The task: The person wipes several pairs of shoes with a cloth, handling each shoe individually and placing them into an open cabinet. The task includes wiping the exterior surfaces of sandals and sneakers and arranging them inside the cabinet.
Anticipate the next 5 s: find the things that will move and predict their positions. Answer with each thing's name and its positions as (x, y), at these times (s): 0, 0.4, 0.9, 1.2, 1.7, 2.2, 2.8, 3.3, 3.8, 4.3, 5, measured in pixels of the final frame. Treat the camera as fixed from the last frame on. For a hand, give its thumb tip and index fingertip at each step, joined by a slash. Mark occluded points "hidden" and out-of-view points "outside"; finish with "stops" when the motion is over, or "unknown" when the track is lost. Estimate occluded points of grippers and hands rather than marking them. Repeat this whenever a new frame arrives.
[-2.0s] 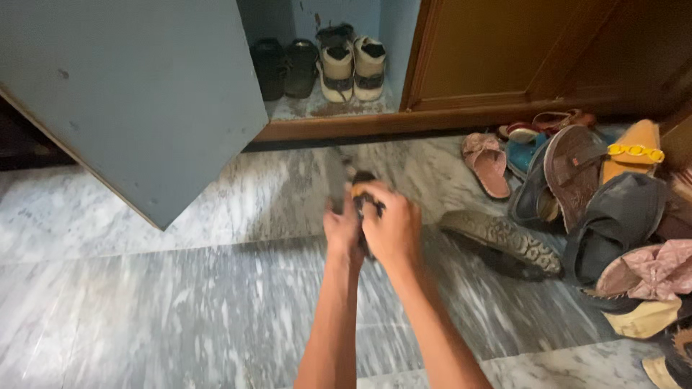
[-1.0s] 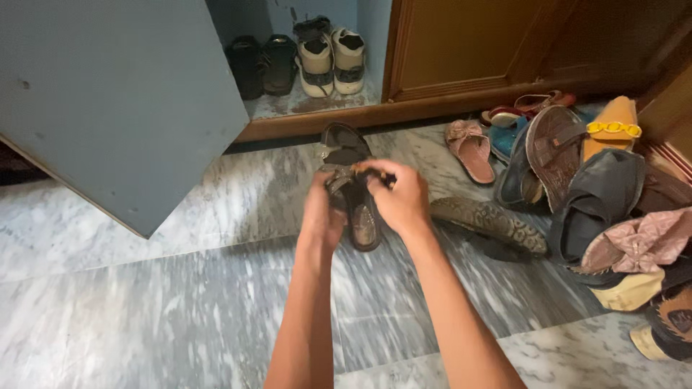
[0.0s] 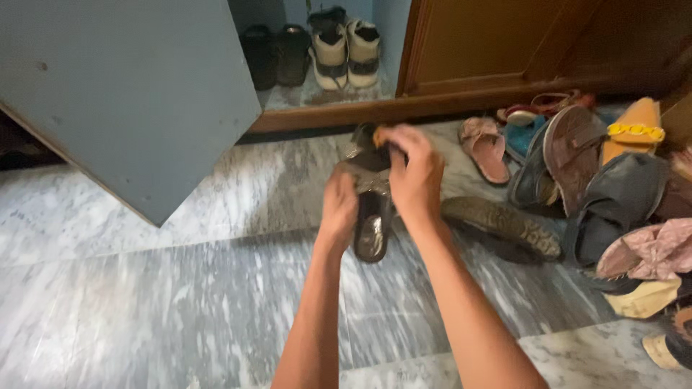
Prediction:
dark sandal with glittery straps: (370, 192) (327, 175) (338, 181) (350, 169) (339, 144) (313, 141) (328, 136) (341, 144) (359, 153) (340, 173) (341, 179)
black and orange cloth: (389, 146) (421, 197) (393, 202) (393, 159) (398, 170) (378, 192) (352, 160) (361, 165) (368, 181) (353, 193) (372, 213)
left hand: (348, 175)/(357, 167) (302, 164)/(296, 155) (319, 170)/(317, 164) (323, 158)/(329, 158) (309, 133)/(321, 134) (285, 137)/(298, 134) (286, 139)/(346, 126) (313, 150)/(363, 154) (330, 160)/(379, 158) (317, 172)/(357, 176) (328, 167)/(345, 167)
right hand: (395, 151)/(386, 135) (422, 198)/(416, 181) (396, 207)/(393, 190) (385, 160)/(386, 146) (393, 167)/(395, 153) (375, 179)/(374, 175) (352, 199)/(348, 178) (348, 206)/(347, 181) (345, 196)/(347, 159) (339, 218)/(338, 187) (372, 207)/(369, 184)

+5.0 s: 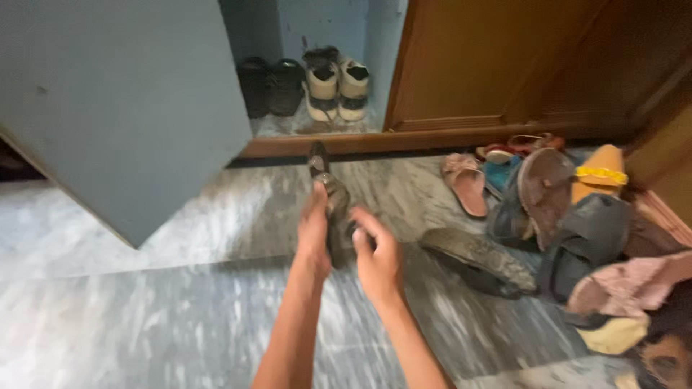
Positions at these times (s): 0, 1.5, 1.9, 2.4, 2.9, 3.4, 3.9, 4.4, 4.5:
dark sandal with glittery straps: (330, 197) (332, 172) (301, 178) (343, 190) (339, 175) (323, 127) (349, 71) (362, 51) (358, 52)
black and orange cloth: (359, 231) (356, 191) (366, 209) (384, 202) (376, 185) (363, 194) (347, 125) (359, 84) (360, 77)
dark sandal with glittery straps: (321, 57) (321, 57) (321, 57) (321, 57) (321, 57) (321, 57) (321, 57) (328, 43) (324, 39)
left hand: (317, 184)/(334, 185) (310, 180)/(348, 180) (264, 178)/(313, 168) (341, 187)/(349, 187) (338, 169)/(349, 172) (325, 118)/(322, 128) (345, 90)/(349, 96) (342, 54)/(342, 58) (334, 52)/(335, 56)
right hand: (359, 225)/(357, 203) (345, 198)/(345, 184) (363, 213)/(359, 202) (377, 193)/(376, 182) (366, 175)/(367, 165) (376, 166)/(364, 178) (353, 97)/(344, 119) (366, 49)/(363, 65) (367, 54)/(363, 69)

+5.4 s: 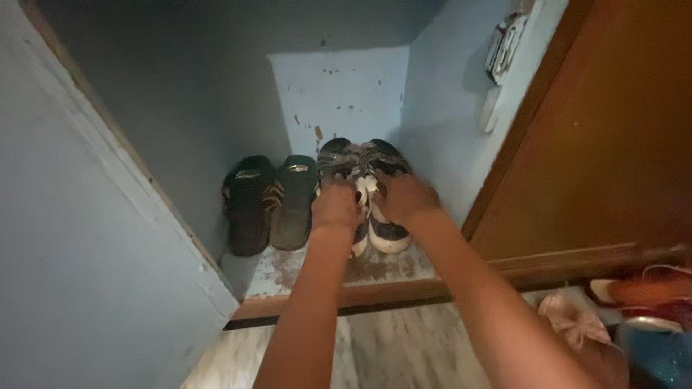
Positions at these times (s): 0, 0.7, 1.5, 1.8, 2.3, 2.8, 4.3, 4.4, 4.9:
black and orange cloth: (384, 190) (400, 219) (428, 272) (424, 346) outside outside outside outside outside
dark sandal with glittery straps: (338, 163) (333, 154) (355, 172) stops
left hand: (349, 201)/(347, 192) (348, 196)/(338, 188) (410, 255)/(412, 245) (383, 300)/(376, 285) (379, 378)/(372, 315) outside outside outside outside
right hand: (370, 191)/(377, 165) (380, 202)/(384, 174) (423, 221)/(406, 228) (496, 330)/(468, 305) outside outside/(385, 330) (464, 375)/(421, 339) outside/(372, 387) (478, 387)/(441, 355)

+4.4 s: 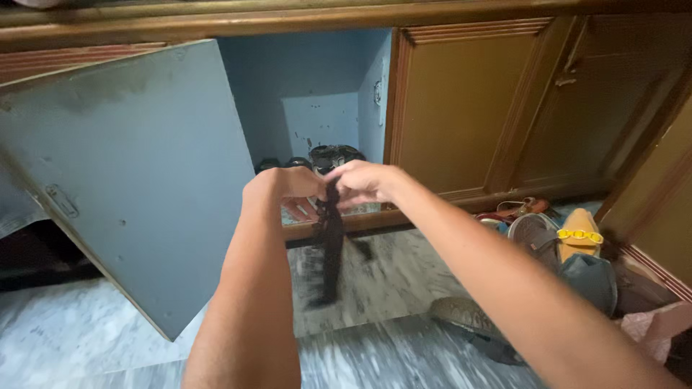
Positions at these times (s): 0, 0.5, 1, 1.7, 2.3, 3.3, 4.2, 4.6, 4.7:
black and orange cloth: (330, 232) (340, 216) (349, 201) (335, 209) (390, 191) (481, 334) (427, 332) (430, 308) (417, 292)
black closed-toe sandal with treaded sole: (471, 327) (471, 327) (471, 327) (471, 327) (471, 327) (485, 313) (405, 303) (375, 317) (374, 317)
left hand: (326, 198)/(324, 200) (306, 204)/(307, 207) (314, 189)/(315, 158) (339, 192)/(330, 186) (382, 149)/(387, 158) (458, 294)/(465, 320) (417, 317)/(379, 289) (381, 347)/(358, 306) (386, 341)/(355, 306)
right hand: (334, 194)/(320, 183) (343, 163)/(337, 163) (350, 174)/(337, 169) (373, 157)/(373, 161) (383, 189)/(372, 174) (478, 334)/(483, 331) (419, 319)/(422, 322) (427, 285)/(439, 294) (426, 278)/(423, 282)

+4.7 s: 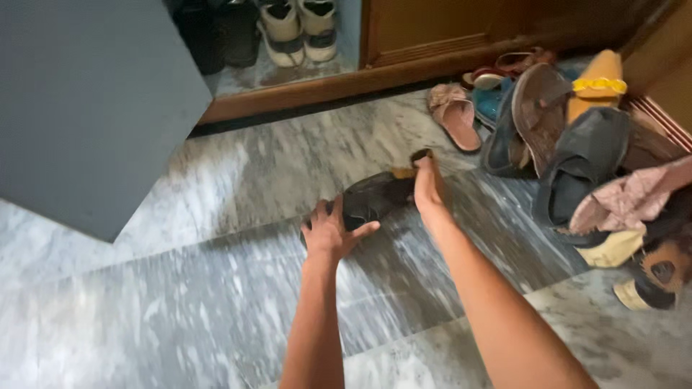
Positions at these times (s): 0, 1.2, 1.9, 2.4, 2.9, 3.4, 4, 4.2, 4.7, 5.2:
black and orange cloth: (409, 176) (378, 171) (368, 165) (383, 167) (402, 173) (387, 216) (356, 186) (345, 175) (358, 186) (372, 199)
black closed-toe sandal with treaded sole: (362, 206) (350, 191) (347, 194) (354, 196) (365, 193) (349, 198) (348, 189) (349, 198) (347, 190) (360, 199)
left hand: (376, 230)/(337, 195) (365, 220)/(335, 186) (365, 218)/(334, 184) (365, 225)/(335, 188) (362, 236)/(336, 184) (332, 214)/(313, 199) (336, 220)/(319, 202) (340, 220)/(316, 201) (327, 220)/(310, 195) (336, 214)/(329, 223)
right hand: (421, 160)/(415, 164) (383, 169)/(383, 164) (366, 163)/(360, 163) (384, 167)/(376, 164) (402, 174)/(399, 159) (381, 202)/(379, 192) (348, 207)/(344, 205) (349, 181)/(344, 177) (351, 225)/(332, 219) (374, 219)/(367, 199)

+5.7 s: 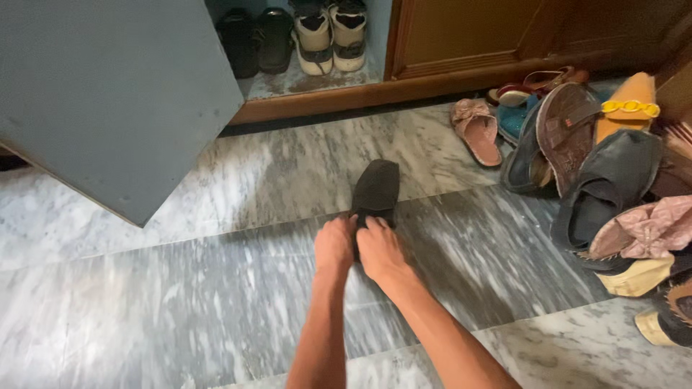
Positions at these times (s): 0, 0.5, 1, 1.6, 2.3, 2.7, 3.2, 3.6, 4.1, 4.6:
black and orange cloth: (373, 223) (389, 219) (403, 216) (389, 266) (407, 197) (389, 243) (371, 268) (406, 221) (405, 232) (451, 218)
left hand: (352, 218)/(345, 230) (356, 209)/(353, 225) (358, 216)/(347, 210) (351, 214)/(344, 201) (370, 236)/(395, 194) (375, 231)/(382, 186) (379, 224)/(363, 190) (353, 238)/(373, 180) (347, 222)/(375, 180) (375, 232)/(360, 189)
right hand: (365, 238)/(365, 237) (375, 219)/(367, 219) (416, 207)/(404, 197) (403, 245)/(395, 229) (400, 198)/(396, 183) (395, 241)/(394, 226) (375, 252)/(386, 245) (401, 242)/(399, 225) (374, 254)/(359, 227) (445, 236)/(452, 205)

